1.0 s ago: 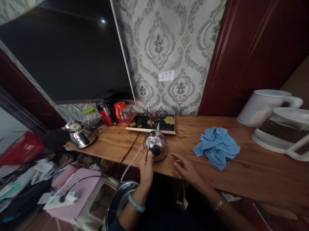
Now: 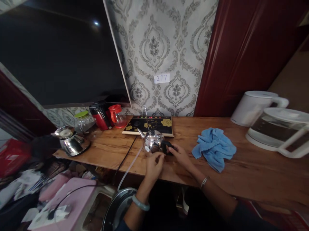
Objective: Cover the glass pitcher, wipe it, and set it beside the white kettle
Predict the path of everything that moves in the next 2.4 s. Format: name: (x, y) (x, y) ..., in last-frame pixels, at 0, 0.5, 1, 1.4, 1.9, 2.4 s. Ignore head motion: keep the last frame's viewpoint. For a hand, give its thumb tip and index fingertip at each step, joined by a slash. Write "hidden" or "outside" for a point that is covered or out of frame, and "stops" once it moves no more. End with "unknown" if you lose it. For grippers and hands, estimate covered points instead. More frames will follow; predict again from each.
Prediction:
left hand: (163, 154)/(166, 157) (151, 132)/(152, 131) (159, 130)/(162, 126) (165, 134)/(173, 127) (150, 148)/(140, 141) (153, 151)/(143, 142)
right hand: (168, 147)/(168, 150) (168, 146)/(167, 149) (168, 145)/(167, 147) (168, 146)/(166, 146) (169, 145)/(167, 145) (169, 144)/(166, 143)

